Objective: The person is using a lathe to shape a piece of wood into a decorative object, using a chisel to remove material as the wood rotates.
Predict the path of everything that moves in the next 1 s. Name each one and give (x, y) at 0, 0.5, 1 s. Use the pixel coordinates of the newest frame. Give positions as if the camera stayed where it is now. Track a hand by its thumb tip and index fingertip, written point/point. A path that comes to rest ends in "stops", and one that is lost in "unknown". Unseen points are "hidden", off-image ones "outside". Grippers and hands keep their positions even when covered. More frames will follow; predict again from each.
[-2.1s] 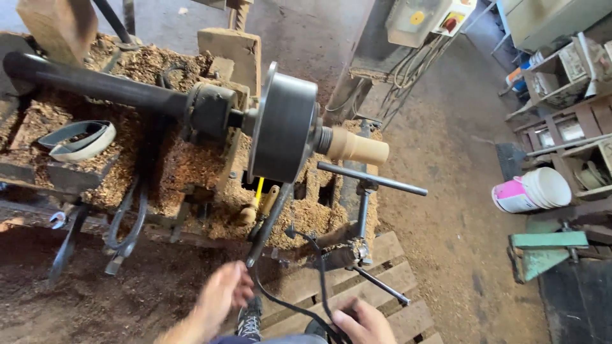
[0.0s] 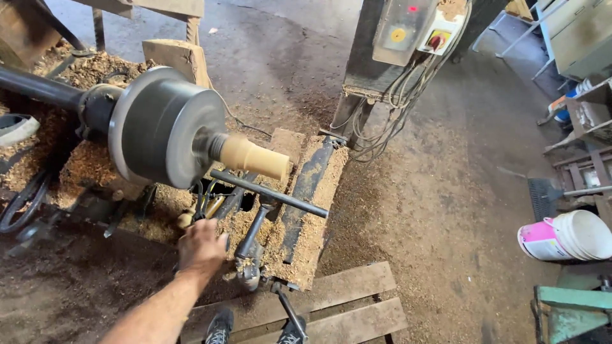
long dark metal chisel: (227, 207) (220, 217) (224, 236)
left hand: (227, 235)/(217, 228) (201, 254)/(193, 250) (196, 294)/(197, 291)

